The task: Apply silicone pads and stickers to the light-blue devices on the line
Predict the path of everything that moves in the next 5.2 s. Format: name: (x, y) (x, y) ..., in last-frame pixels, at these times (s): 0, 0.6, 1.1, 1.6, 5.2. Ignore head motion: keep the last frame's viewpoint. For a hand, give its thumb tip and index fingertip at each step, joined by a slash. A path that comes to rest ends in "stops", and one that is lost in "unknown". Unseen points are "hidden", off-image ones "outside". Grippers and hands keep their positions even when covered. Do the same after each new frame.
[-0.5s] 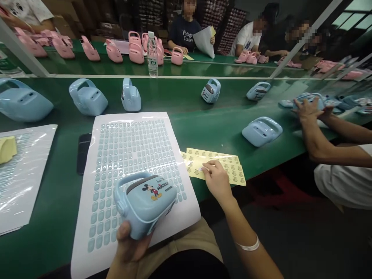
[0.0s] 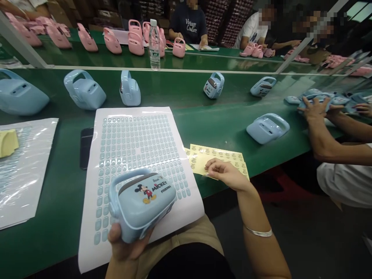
light-blue Mickey device: (144, 201) (144, 192) (145, 193) (124, 196) (155, 84)
small gray sticker: (206, 170) (167, 198) (162, 197) (144, 197) hidden
left hand: (108, 220)/(133, 181) (112, 197)/(146, 168) (115, 197)/(149, 169) (93, 211)/(117, 173) unknown
right hand: (206, 172)/(210, 175) (170, 195)/(170, 199) (170, 186)/(167, 190) (204, 165)/(207, 152) (175, 152)/(167, 150)

